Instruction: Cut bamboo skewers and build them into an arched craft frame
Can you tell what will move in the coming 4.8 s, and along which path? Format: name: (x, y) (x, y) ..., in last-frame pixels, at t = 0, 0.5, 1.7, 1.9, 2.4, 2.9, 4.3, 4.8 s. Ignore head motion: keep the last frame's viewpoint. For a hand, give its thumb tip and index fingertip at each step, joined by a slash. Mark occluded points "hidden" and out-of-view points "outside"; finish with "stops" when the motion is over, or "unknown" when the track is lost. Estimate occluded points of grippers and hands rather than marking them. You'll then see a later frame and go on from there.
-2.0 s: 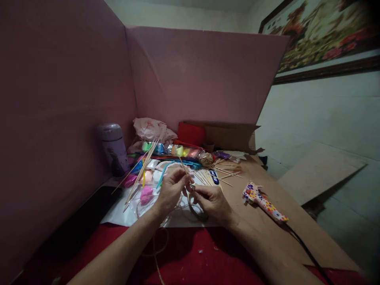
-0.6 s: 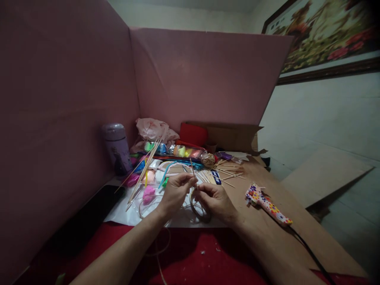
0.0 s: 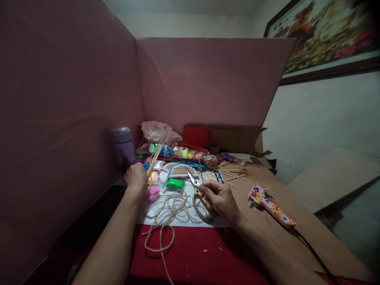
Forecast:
short bamboo stick: (201, 176) (205, 171) (204, 176) (203, 174) (199, 173) (195, 172) (189, 164) (190, 162)
pointed bamboo skewer: (148, 168) (154, 146) (192, 166) (193, 165) (199, 168) (194, 166) (189, 167) (191, 169)
left hand: (142, 173)/(142, 172) (153, 153)/(154, 152) (200, 181)/(198, 183) (201, 181)/(199, 183) (202, 184)/(201, 187) (198, 184)/(199, 185) (198, 175)/(195, 180) (196, 177)/(195, 179)
right hand: (201, 187)/(200, 193) (203, 183)/(201, 187) (201, 188)/(198, 190) (200, 189)/(196, 192) (204, 194)/(196, 195) (203, 193)/(197, 195) (192, 197)/(197, 204) (198, 196)/(197, 190)

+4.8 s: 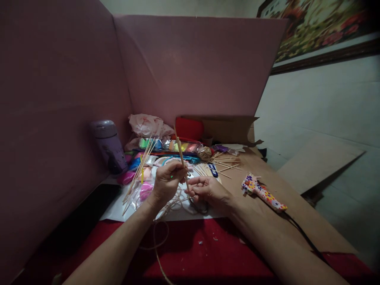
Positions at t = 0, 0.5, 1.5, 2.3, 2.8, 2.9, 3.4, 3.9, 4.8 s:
gold-handled scissors: (194, 188) (194, 188) (194, 188) (194, 183) (202, 177) (201, 176) (199, 179) stops
short bamboo stick: (181, 155) (183, 155) (174, 158) (171, 162) (174, 158) (173, 157) hidden hidden hidden
pointed bamboo skewer: (182, 162) (184, 157) (177, 168) (173, 171) (173, 161) (172, 159) (176, 158) (179, 161) (180, 161)
left hand: (188, 170)/(188, 172) (189, 172)/(189, 174) (179, 160)/(181, 164) (175, 158)/(175, 164) (180, 161)/(175, 168) (177, 160)/(173, 167) (177, 161)/(173, 171) (179, 165)/(175, 174) (179, 166)/(174, 174)
right hand: (191, 189)/(190, 184) (188, 191)/(187, 190) (187, 193)/(191, 202) (200, 188)/(200, 177) (194, 178)/(196, 177) (194, 177)/(196, 178) (198, 182)/(193, 178) stops

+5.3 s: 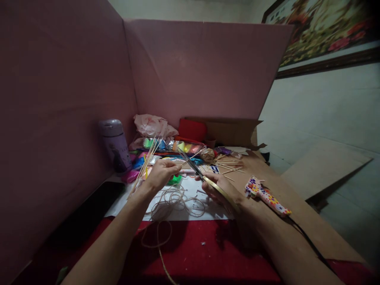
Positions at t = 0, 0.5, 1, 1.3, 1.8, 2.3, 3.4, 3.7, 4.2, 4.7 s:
gold-handled scissors: (206, 180) (206, 181) (206, 181) (206, 181) (205, 181) (205, 181) (201, 183) (193, 180) (196, 188) (196, 188)
pointed bamboo skewer: (185, 162) (185, 162) (185, 160) (185, 160) (184, 159) (184, 160) (167, 149) (181, 152) (195, 164) (192, 170)
left hand: (183, 166)/(177, 176) (182, 169)/(177, 176) (178, 163)/(175, 173) (178, 163)/(175, 172) (177, 163)/(175, 172) (178, 163)/(176, 171) (163, 155)/(163, 162) (176, 157)/(174, 167) (189, 167)/(180, 175) (194, 174)/(181, 176)
right hand: (200, 183)/(196, 181) (198, 183)/(196, 183) (197, 183)/(194, 180) (196, 183)/(194, 180) (194, 185)/(195, 184) (195, 184)/(194, 182) (190, 188)/(194, 181) (197, 189)/(193, 180) (203, 173)/(201, 168) (201, 175)/(199, 172)

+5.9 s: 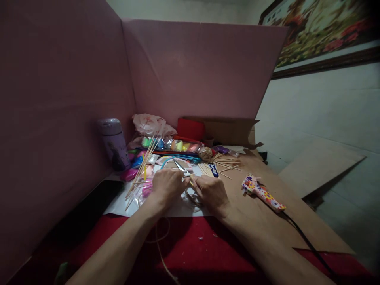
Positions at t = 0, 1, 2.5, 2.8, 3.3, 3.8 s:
gold-handled scissors: (189, 180) (189, 180) (192, 170) (188, 169) (203, 136) (221, 139)
pointed bamboo skewer: (188, 179) (184, 163) hidden (159, 146) (163, 147) (166, 151)
left hand: (189, 177)/(179, 178) (183, 165)/(178, 171) unknown
right hand: (193, 181)/(194, 185) (223, 164)/(218, 164) (199, 180)/(200, 173) (199, 179)/(196, 171) (215, 149)/(212, 143) (232, 147)/(227, 141)

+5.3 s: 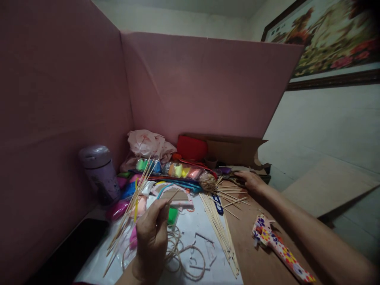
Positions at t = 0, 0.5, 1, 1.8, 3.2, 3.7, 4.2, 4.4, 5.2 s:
pointed bamboo skewer: (170, 200) (175, 199) (170, 195) (201, 207) (211, 204) (206, 207) (203, 206) (202, 206) (190, 211)
green clay packet: (172, 215) (172, 215) (172, 215) (172, 215) (172, 215) (172, 215) (172, 215) (165, 209) (162, 211)
long bamboo skewer: hidden hidden hidden hidden hidden hidden (129, 215) (124, 224) (107, 255)
left hand: (168, 209)/(172, 204) (172, 209)/(175, 205) (168, 206)/(171, 199) (183, 210)/(186, 204) (170, 234)/(172, 236) (162, 222)/(165, 224) (169, 227)/(170, 234) (159, 226)/(162, 229) (199, 224)/(195, 235)

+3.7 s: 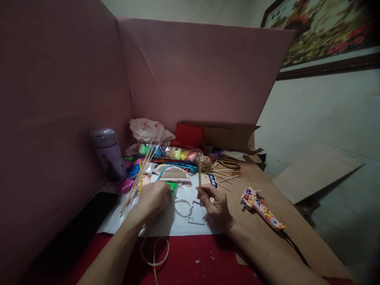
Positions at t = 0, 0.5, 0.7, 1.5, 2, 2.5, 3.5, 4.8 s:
pointed bamboo skewer: (200, 178) (197, 178) (197, 178) (187, 181) (187, 184) (185, 181) (189, 181) (188, 177)
green clay packet: (170, 186) (170, 186) (166, 182) stops
long bamboo skewer: hidden (135, 188) (132, 193) (121, 210) stops
left hand: (163, 193)/(166, 196) (169, 197)/(170, 203) (161, 196)/(164, 200) (194, 189)/(191, 199) (192, 186)/(190, 195) (191, 187)/(189, 192) (190, 186)/(192, 186) unknown
right hand: (199, 192)/(196, 193) (198, 193)/(195, 194) (197, 194)/(195, 194) (192, 197)/(189, 204) (191, 197)/(191, 207) (192, 197)/(190, 202) (197, 197)/(189, 196) (198, 189)/(192, 189)

